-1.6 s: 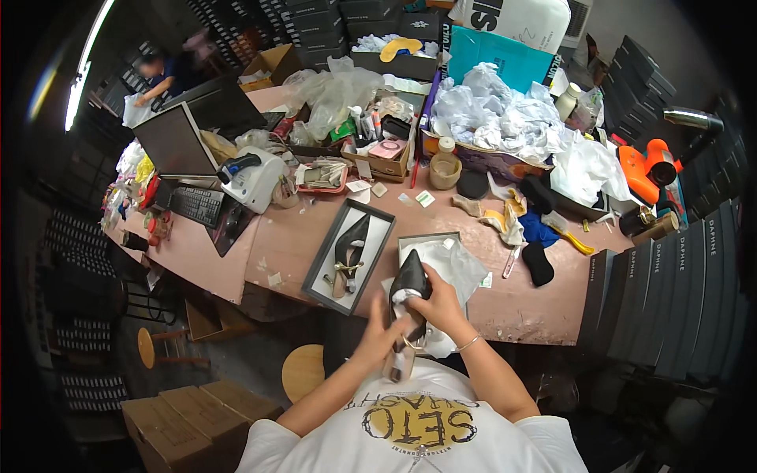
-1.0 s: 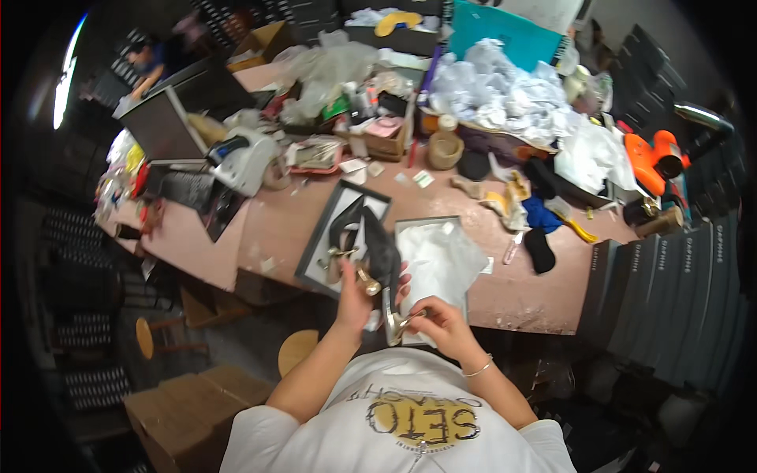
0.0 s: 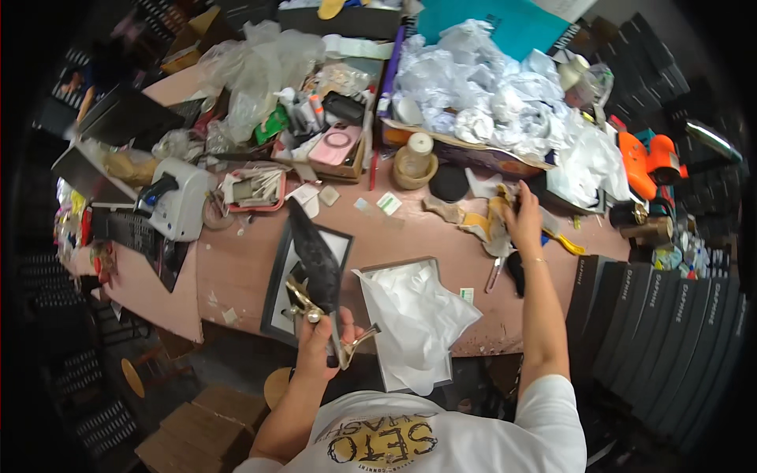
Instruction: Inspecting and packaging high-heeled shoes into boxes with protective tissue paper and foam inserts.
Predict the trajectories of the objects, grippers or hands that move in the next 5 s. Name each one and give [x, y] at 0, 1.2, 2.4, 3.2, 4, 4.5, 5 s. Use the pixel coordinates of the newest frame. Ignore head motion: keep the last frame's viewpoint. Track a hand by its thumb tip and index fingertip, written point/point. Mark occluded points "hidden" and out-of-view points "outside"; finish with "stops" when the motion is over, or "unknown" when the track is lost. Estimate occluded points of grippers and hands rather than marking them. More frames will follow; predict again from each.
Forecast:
black high-heeled shoe: [318, 272] [313, 314] [284, 350] [299, 368] [395, 342] stops
black high-heeled shoe: [296, 287] [296, 287] hidden hidden [281, 273] [300, 328] [278, 343]
black polishing sponge: [511, 207] [457, 326] [376, 414] [348, 458] [414, 363] [351, 420] [383, 391]
white protective shoe bag: [416, 319] [417, 335] [403, 378] stops
left hand: [321, 319]/[343, 318] [320, 335]/[330, 332] [297, 361]/[321, 353] [303, 393]/[324, 359] [283, 293]/[290, 280] [315, 342]/[329, 310] [289, 343]/[310, 317]
right hand: [511, 205]/[524, 184] [453, 310]/[458, 289] [377, 397]/[370, 389] [366, 438]/[350, 432] [417, 360]/[414, 343] [362, 412]/[348, 409] [387, 392]/[379, 378]

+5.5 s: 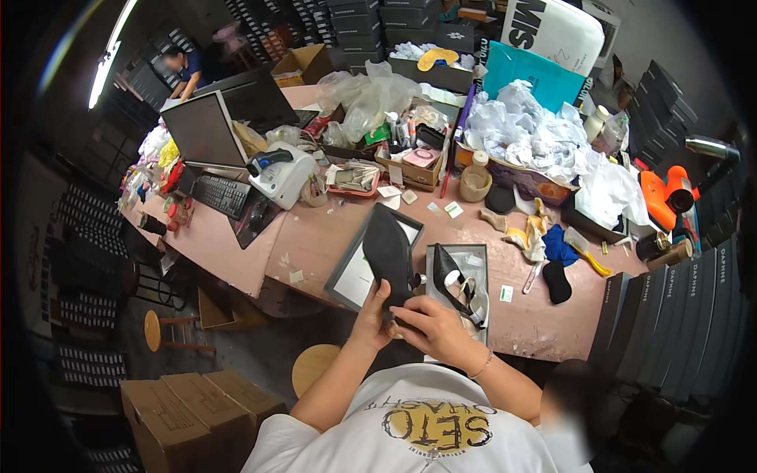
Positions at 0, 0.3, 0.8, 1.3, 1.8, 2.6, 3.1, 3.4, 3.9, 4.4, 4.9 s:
black high-heeled shoe: [452, 281] [452, 281] [452, 281] [446, 275] [506, 294] [496, 324] [494, 304] [518, 307] [463, 332] [489, 336] hidden
black high-heeled shoe: [389, 257] [390, 257] [375, 250] [369, 252] stops
black polishing sponge: [405, 317] [443, 305] [460, 283] [519, 201] stops
white protective shoe bag: [471, 270] [471, 270] [471, 270] [471, 270] [465, 306] [470, 243] [441, 261] [475, 199] [464, 245] [481, 253] [512, 304]
left hand: [372, 279]/[396, 279] [370, 274]/[403, 280] [365, 272]/[376, 266] [412, 286]/[408, 265] [456, 264]/[457, 265] [419, 262]/[419, 259] [386, 261]/[387, 252] [430, 194]/[435, 184] [424, 298]/[434, 277] [458, 314]/[471, 300] [490, 400]/[510, 390]
right hand: [406, 332]/[404, 310] [448, 315]/[447, 292] [462, 294]/[465, 272] [462, 307]/[466, 295] [511, 323]/[526, 308] [506, 368]/[510, 318] [498, 341]/[505, 291] [524, 358]/[531, 290] [475, 332]/[464, 325] [503, 317]/[482, 320] [499, 298]/[493, 290]

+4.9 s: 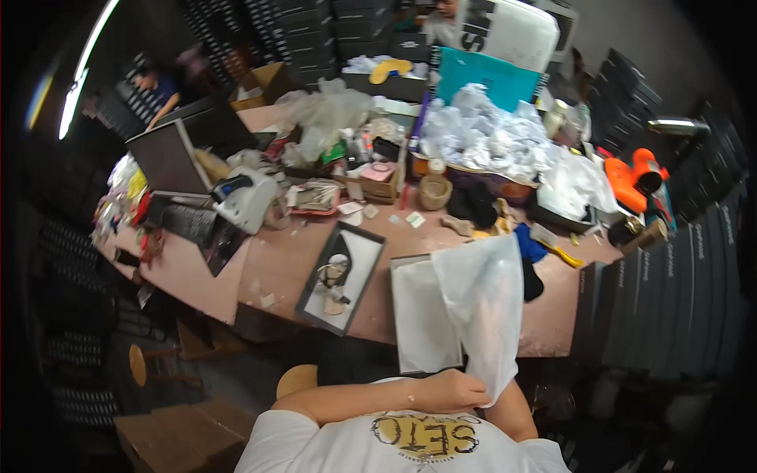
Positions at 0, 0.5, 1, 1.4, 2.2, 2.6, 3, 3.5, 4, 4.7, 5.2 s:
black high-heeled shoe: [335, 272] [335, 272] [335, 272] [335, 272] [335, 272] [344, 267] [340, 337] [410, 323] hidden hidden hidden
white protective shoe bag: [485, 307] [525, 288] stops
white protective shoe bag: [423, 317] [423, 317] [438, 313] [411, 318] [289, 344] [305, 341] [333, 314] [369, 275] [400, 265] [441, 310] [335, 278]
left hand: [472, 405]/[490, 393] [363, 305]/[364, 298] [404, 312]/[405, 302] [389, 325]/[392, 318] [242, 354]/[240, 347] [276, 334]/[275, 322] [312, 307]/[310, 296] [371, 308]/[374, 293] [404, 326]/[412, 310] [419, 374]/[423, 347] [363, 316]/[353, 299]
right hand: [469, 304]/[462, 297] [438, 320]/[441, 304] [434, 282]/[431, 268] [432, 338]/[436, 321] [354, 304]/[364, 278] [351, 295]/[350, 259] [371, 353]/[350, 326] [421, 307]/[402, 310] [421, 284]/[410, 280] [397, 301]/[397, 278] [441, 339]/[411, 336]

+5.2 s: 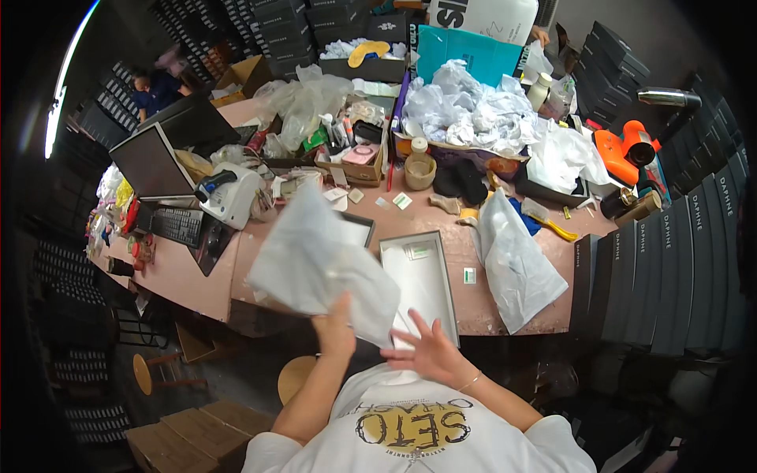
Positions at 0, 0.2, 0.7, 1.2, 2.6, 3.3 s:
white protective shoe bag: [518, 265] [518, 265] [518, 265] [518, 265] [420, 314] [417, 293]
white protective shoe bag: [322, 266] [461, 306] [494, 299] [406, 334] hidden hidden
white foam insert sheet: [400, 278] [400, 278] [411, 238] [404, 262] [404, 262] hidden
left hand: [353, 303]/[342, 286] [422, 351]/[429, 327] [399, 248]/[396, 243] [406, 313]/[415, 309] [414, 287]/[418, 275] [409, 289]/[410, 272]
right hand: [433, 321]/[404, 320] [465, 316]/[469, 299] [473, 329]/[488, 305] [415, 342]/[425, 313] [439, 351]/[450, 298] [426, 297]/[415, 267]

